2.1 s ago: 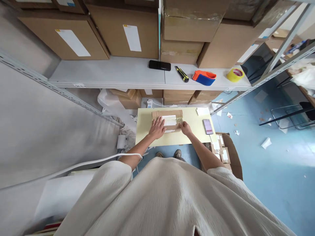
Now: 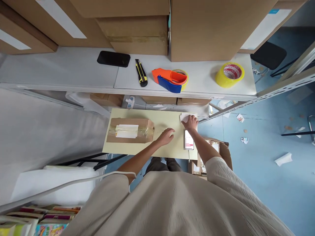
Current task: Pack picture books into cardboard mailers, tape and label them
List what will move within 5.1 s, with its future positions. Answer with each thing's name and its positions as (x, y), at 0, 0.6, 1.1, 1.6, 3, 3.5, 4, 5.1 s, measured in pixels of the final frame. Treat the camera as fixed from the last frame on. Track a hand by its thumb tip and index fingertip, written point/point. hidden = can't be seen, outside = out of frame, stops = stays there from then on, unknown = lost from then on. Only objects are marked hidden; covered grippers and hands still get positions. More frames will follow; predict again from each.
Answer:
white shipping label: hidden hidden hidden (187, 119) (203, 123) (197, 126) (195, 123) (144, 120)
left hand: (172, 135)/(176, 132) (174, 133)/(177, 130) (185, 118)/(187, 117) (194, 123)/(197, 125) (185, 127)/(192, 118) (181, 128)/(183, 121) (182, 123)/(185, 119) (144, 125)/(144, 116)
right hand: (182, 120)/(188, 116) (186, 120)/(188, 115) (188, 117)/(193, 113) (194, 115)/(195, 115) (207, 121)/(205, 122) (199, 122)/(199, 124) (198, 120)/(197, 122) (141, 126)/(146, 122)

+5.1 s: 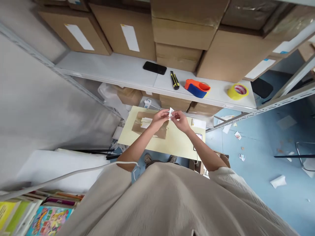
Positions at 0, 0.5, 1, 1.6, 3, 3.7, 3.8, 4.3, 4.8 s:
white shipping label: (171, 113) (140, 121) (125, 127) (123, 127) (128, 122) (117, 121) (119, 121) (140, 120) (150, 118)
left hand: (170, 117)/(169, 111) (141, 122)/(140, 115) (128, 120)/(127, 115) (127, 120)/(123, 115) (80, 122)/(73, 121) (113, 118)/(110, 117) (120, 116)/(116, 116) (137, 117)/(133, 115) (142, 118)/(138, 115)
right hand: (170, 116)/(172, 115) (138, 119)/(143, 118) (124, 120)/(130, 118) (120, 120)/(126, 119) (128, 114)/(131, 116) (118, 116)/(124, 119) (119, 118)/(124, 120) (140, 120)/(145, 120) (157, 122)/(159, 126)

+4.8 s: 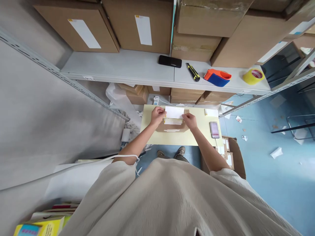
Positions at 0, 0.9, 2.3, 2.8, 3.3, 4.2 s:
taped cardboard mailer: (173, 121) (173, 121) (172, 120) (171, 123) (182, 126) (271, 178)
white shipping label: (174, 112) (174, 118) (172, 119) (171, 122) (183, 128) (277, 183)
right hand: (182, 115)/(184, 119) (183, 121)/(182, 122) (184, 123)/(188, 115) (180, 131)/(184, 122) (190, 138)/(194, 127) (257, 188)/(273, 184)

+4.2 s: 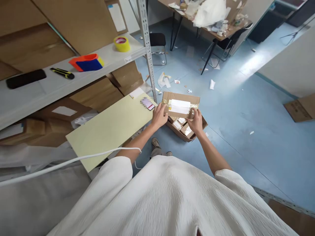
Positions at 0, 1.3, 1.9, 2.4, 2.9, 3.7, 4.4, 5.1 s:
taped cardboard mailer: (180, 106) (189, 97) (179, 100) stops
white shipping label: (180, 106) (189, 97) (179, 100) stops
left hand: (166, 114)/(166, 104) (183, 102)/(182, 98) (179, 109)/(177, 107) (176, 109)/(175, 107) (177, 107)/(177, 106) (154, 100)/(155, 97) (117, 128)/(115, 123) (103, 189)/(97, 188)
right hand: (187, 119)/(192, 108) (191, 106)/(195, 102) (181, 104)/(183, 99) (178, 104)/(184, 104) unknown

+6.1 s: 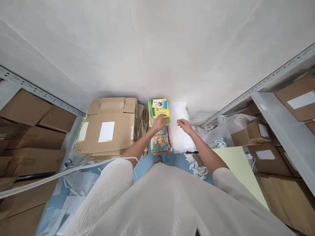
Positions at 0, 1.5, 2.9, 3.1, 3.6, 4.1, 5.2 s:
small blue and yellow picture book: (159, 104) (206, 139) (248, 185) (251, 181) (251, 182) (254, 185) (246, 178)
left hand: (165, 121)/(167, 116) (202, 133)/(204, 135) (246, 186)/(247, 187) (250, 183)/(247, 183) (251, 179)/(247, 178) (249, 181)/(250, 181) (242, 171)/(243, 172)
right hand: (176, 122)/(177, 122) (215, 140)/(215, 140) (252, 185)/(249, 190) (253, 184)/(248, 184) (252, 184)/(249, 187) (260, 187)/(253, 190) (246, 183)/(246, 184)

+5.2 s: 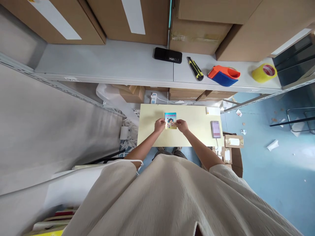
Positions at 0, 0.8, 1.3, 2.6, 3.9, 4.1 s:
small blue and yellow picture book: (171, 121) (163, 124) (153, 116) (147, 112) stops
orange and blue tape dispenser: (224, 75) (224, 75) (224, 75) (224, 75) (209, 118) (206, 124)
left hand: (165, 122)/(166, 120) (159, 134)/(163, 129) (150, 130)/(153, 121) (165, 123)/(168, 118) (181, 131)/(184, 127) (181, 133)/(182, 129)
right hand: (174, 123)/(175, 123) (169, 132)/(166, 126) (160, 130)/(156, 122) (204, 100)/(201, 96) (207, 124)/(207, 122) (204, 130)/(204, 128)

